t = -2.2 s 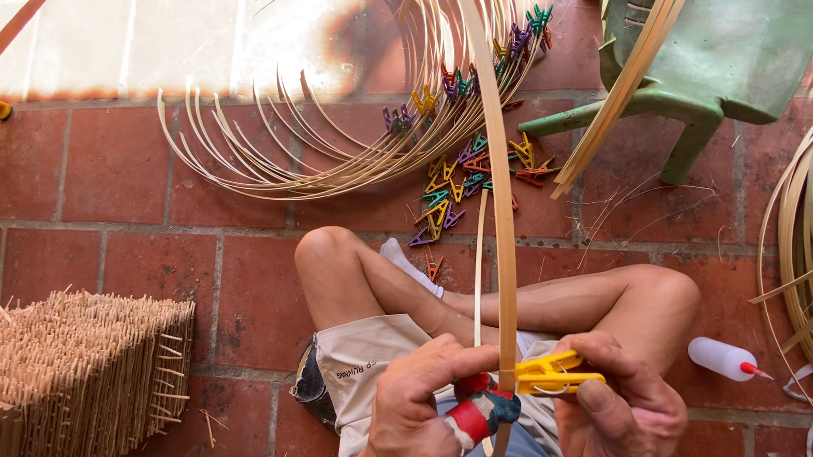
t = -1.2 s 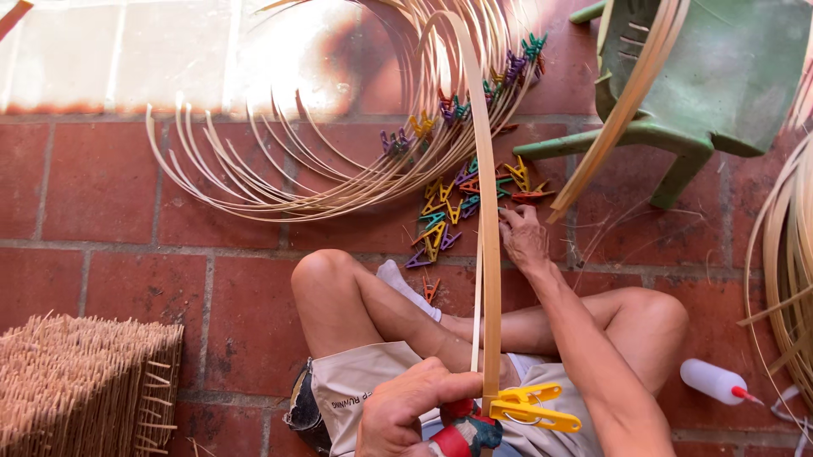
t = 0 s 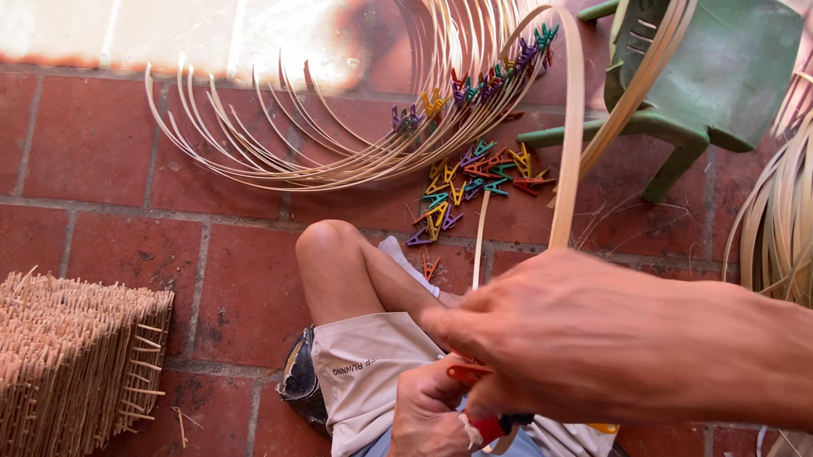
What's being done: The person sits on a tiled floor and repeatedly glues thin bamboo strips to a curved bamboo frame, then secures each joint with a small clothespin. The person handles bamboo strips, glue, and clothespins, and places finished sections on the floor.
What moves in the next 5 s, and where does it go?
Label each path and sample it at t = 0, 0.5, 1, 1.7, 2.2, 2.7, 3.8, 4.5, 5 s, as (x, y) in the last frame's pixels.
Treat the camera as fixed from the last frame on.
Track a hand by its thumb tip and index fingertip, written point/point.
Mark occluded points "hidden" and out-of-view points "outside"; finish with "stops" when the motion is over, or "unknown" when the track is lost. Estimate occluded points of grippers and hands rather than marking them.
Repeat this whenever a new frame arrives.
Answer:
yellow clothespin: (602, 428) (241, 307) outside (370, 143) (381, 133) stops
orange clothespin: (467, 372) (107, 262) (301, 160) (373, 122) (378, 116) stops
long joined bamboo strip: (567, 190) (497, 332) outside (369, 149) hidden hidden hidden hidden hidden
thin bamboo strip: hidden hidden hidden hidden hidden hidden hidden (664, 90) (693, 92)
thin bamboo strip: hidden hidden hidden hidden hidden (651, 88) (653, 89) (699, 87) (689, 77)
thin bamboo strip: hidden hidden hidden hidden hidden hidden hidden (646, 62) (663, 70)
left hand: (505, 417)/(502, 379) (177, 311)/(175, 280) outside (367, 132)/(370, 129) (391, 231)/(403, 213) (409, 253)/(423, 237) (431, 243)/(441, 232) (566, 181)/(572, 181) (562, 197)/(567, 191)
right hand: (484, 387)/(484, 331) (636, 233)/(637, 224) (572, 292)/(575, 282) (592, 256)/(596, 248) (577, 160)/(579, 166) (606, 159)/(608, 159) (598, 155)/(597, 153) (649, 165)/(656, 153) (645, 160)/(645, 154)

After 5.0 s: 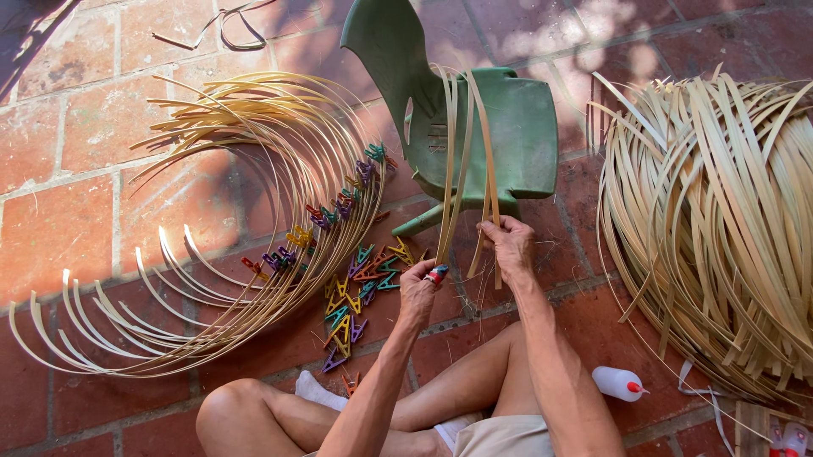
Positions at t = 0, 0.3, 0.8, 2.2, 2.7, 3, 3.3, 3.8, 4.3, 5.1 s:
thin bamboo strip: (489, 159) (491, 156) (502, 134) (450, 151) (449, 148) (450, 150) (468, 127) (346, 242) (244, 330) (386, 328)
thin bamboo strip: hidden hidden hidden (442, 151) (437, 148) (441, 150) (466, 147) (354, 262) (238, 333) outside
thin bamboo strip: (486, 146) (487, 144) (519, 140) (520, 156) stops
thin bamboo strip: (450, 159) (446, 156) (445, 161) (427, 152) (431, 164) (434, 171) (437, 179) stops
thin bamboo strip: (464, 159) (457, 157) (456, 155) hidden hidden hidden hidden (428, 200) stops
left hand: (442, 266)/(445, 260) (442, 264)/(445, 258) (445, 273)/(450, 264) (432, 269)/(436, 255) (433, 271)/(435, 258) (439, 277)/(441, 263) (443, 284)/(452, 257) (303, 243)/(344, 231) (132, 177)/(151, 180) outside
right hand: (483, 218)/(483, 213) (494, 214)/(493, 214) (502, 219)/(532, 206) (441, 232)/(440, 229) (431, 236)/(432, 236) (429, 236)/(432, 237) (449, 251)/(448, 249) (455, 389)/(461, 387) (423, 400)/(420, 396) outside

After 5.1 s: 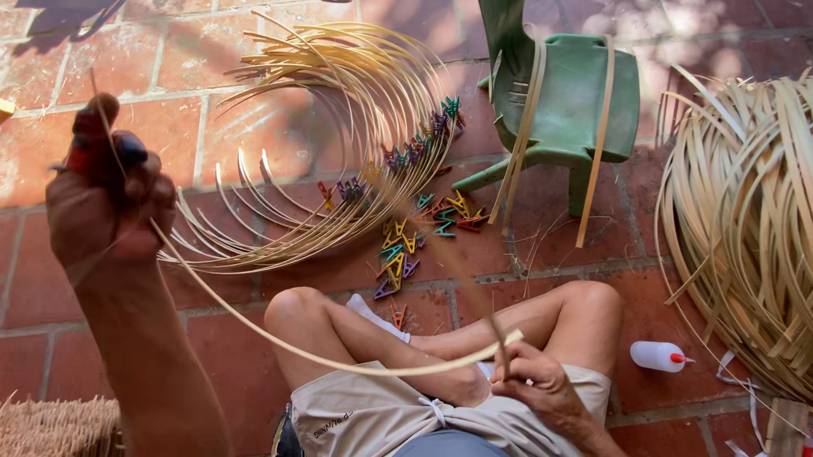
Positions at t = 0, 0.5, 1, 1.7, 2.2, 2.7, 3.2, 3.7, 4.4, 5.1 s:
white glue bottle with red nozzle: (658, 357) (658, 357) (658, 357) (658, 357) (658, 357) (658, 357) (658, 357) (658, 357) (654, 344) (569, 322)
thin bamboo strip: (451, 260) (439, 171) (431, 154) (435, 155) (466, 135) (486, 141) (468, 232) (450, 234) (427, 225) (469, 206)
thin bamboo strip: (286, 345) (394, 295) (398, 289) (408, 278) (400, 287) (392, 291) (427, 320) (447, 318) (452, 302) (413, 296)
left hand: (73, 137)/(105, 128) (420, 377)/(406, 335) (409, 361)/(401, 318) (393, 362)/(394, 315) (415, 352)/(416, 308) (441, 358)/(439, 306) (471, 428)/(465, 369) (458, 447)/(449, 391) (437, 436)/(436, 370) (477, 394)/(472, 333)
right hand: (491, 388)/(492, 382) (439, 233)/(425, 234) (421, 247)/(412, 245) (419, 230)/(413, 236) (450, 225)/(439, 222) (470, 290)/(462, 210) (477, 387)/(448, 295) (509, 381)/(505, 290) (638, 332)/(680, 327) (603, 379)/(587, 325)

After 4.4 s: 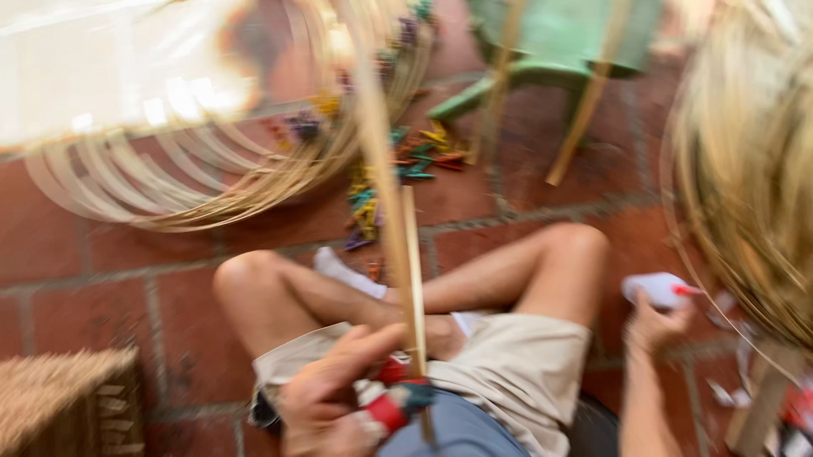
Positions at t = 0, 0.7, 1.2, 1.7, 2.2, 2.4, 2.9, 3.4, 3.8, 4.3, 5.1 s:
white glue bottle with red nozzle: (657, 291) (582, 316) (610, 322) (554, 302) (641, 287) (632, 295) (622, 290) stops
purple clothespin: hidden hidden hidden hidden hidden hidden hidden (422, 305) (421, 337) (394, 341) (433, 356)
orange clothespin: (375, 270) (375, 270) (375, 270) (375, 270) (375, 270) (375, 270) (375, 270) (375, 270) (375, 270) (348, 284) (212, 351)
thin bamboo strip: (381, 165) (429, 141) (417, 146) (411, 143) (348, 147) (312, 154) (328, 142) (341, 132) (363, 125) (327, 142) (363, 111)
thin bamboo strip: (413, 260) (362, 257) (352, 262) (354, 256) (378, 251) (393, 269) (373, 256) (348, 242) (343, 245) (338, 228) (329, 200)
left hand: (388, 412)/(390, 340) (432, 372)/(428, 304) (427, 374)/(422, 304) (417, 369)/(418, 303) (375, 361)/(370, 300) (353, 365)/(348, 302) (363, 363)/(356, 303) (372, 364)/(365, 304) (374, 374)/(371, 318) (354, 384)/(346, 327) (360, 393)/(361, 374)
right hand: (641, 274)/(690, 270) (587, 350)/(570, 297) (602, 348)/(624, 286) (549, 320)/(560, 258) (620, 275)/(664, 276) (606, 294)/(656, 288) (383, 208)/(374, 197) (460, 315)/(438, 282) (458, 347)/(426, 309) (352, 250)/(365, 243) (236, 389)/(250, 337)

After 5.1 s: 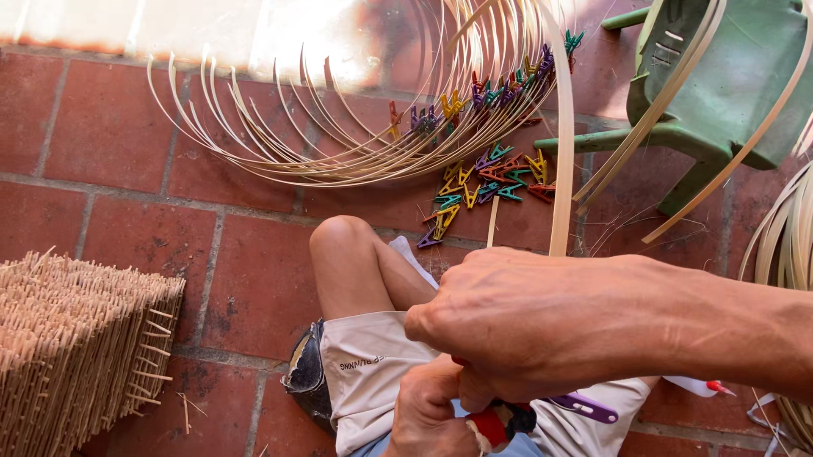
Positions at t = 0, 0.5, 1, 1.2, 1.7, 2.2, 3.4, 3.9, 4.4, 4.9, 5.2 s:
purple clothespin: (582, 406) (256, 285) hidden hidden hidden hidden hidden hidden hidden hidden hidden
orange clothespin: (460, 361) (119, 269) (306, 167) (337, 150) (381, 126) (406, 113) stops
thin bamboo strip: (565, 152) (355, 104) (162, 59) (90, 43) hidden hidden hidden hidden hidden hidden hidden
thin bamboo strip: (493, 222) (492, 356) hidden hidden hidden hidden hidden hidden hidden hidden hidden
thin bamboo strip: (650, 112) (650, 112) (650, 112) (650, 112) (650, 112) (650, 112) (413, 124) (480, 260) (466, 265) (458, 263) (458, 267)
thin bamboo strip: (658, 117) (658, 117) (658, 117) (658, 117) (658, 117) (658, 117) outside (731, 102) (668, 69) (655, 65) (681, 134)
left hand: (486, 418)/(498, 402) (202, 310)/(208, 281) unknown
right hand: (454, 399)/(463, 349) (710, 200)/(717, 145) (585, 304)/(590, 291) (580, 310)/(587, 297) (574, 315)/(580, 307) (611, 212)/(623, 206) (567, 343)/(561, 334) (717, 157)/(654, 181) (659, 145)/(589, 166) (621, 173)/(560, 164) (563, 356)/(544, 256)

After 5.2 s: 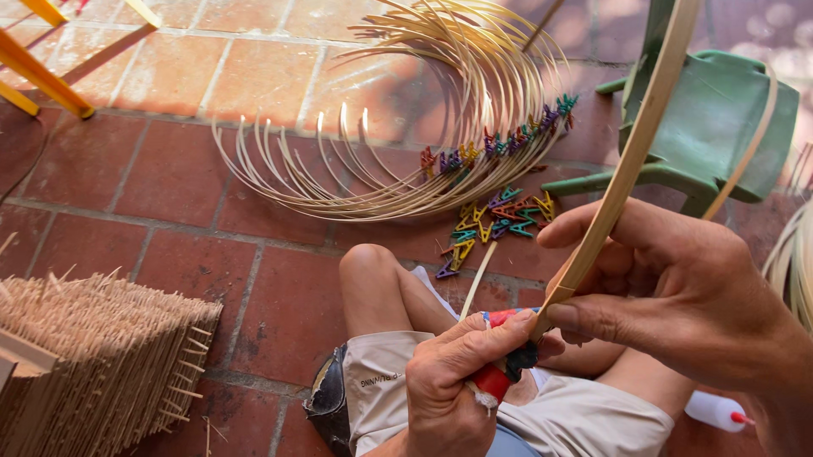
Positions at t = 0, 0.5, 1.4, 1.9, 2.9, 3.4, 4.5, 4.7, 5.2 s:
white glue bottle with red nozzle: (716, 411) (716, 411) (716, 411) (744, 391) (797, 394) (783, 355) (747, 314) (747, 314) hidden
orange clothespin: (558, 230) (558, 230) (558, 230) (558, 230) (558, 230) (558, 230) (553, 230) (552, 230) (608, 302)
thin bamboo strip: (478, 279) (510, 318) (520, 310) (514, 298) (513, 309) (512, 300) (516, 272) (512, 274) (510, 283)
thin bamboo strip: (639, 146) (618, 250) (605, 235) (614, 200) (626, 217) (621, 207) (555, 175) (557, 172) (591, 185)
left hand: (513, 355)/(531, 323) (574, 444)/(575, 376) (584, 436)/(595, 377) (602, 412)/(613, 352) (609, 426)/(621, 359) (599, 419)/(609, 355) (534, 365)/(542, 341) (540, 365)/(544, 329) (569, 398)/(578, 348)
right hand: (568, 323)/(548, 244) (608, 411)/(574, 303) (693, 431)/outside (719, 372)/(777, 388) (757, 426)/(756, 376) (750, 391)/(812, 334) (547, 238)/(543, 219) (551, 234)/(549, 224) (633, 317)/(615, 300)

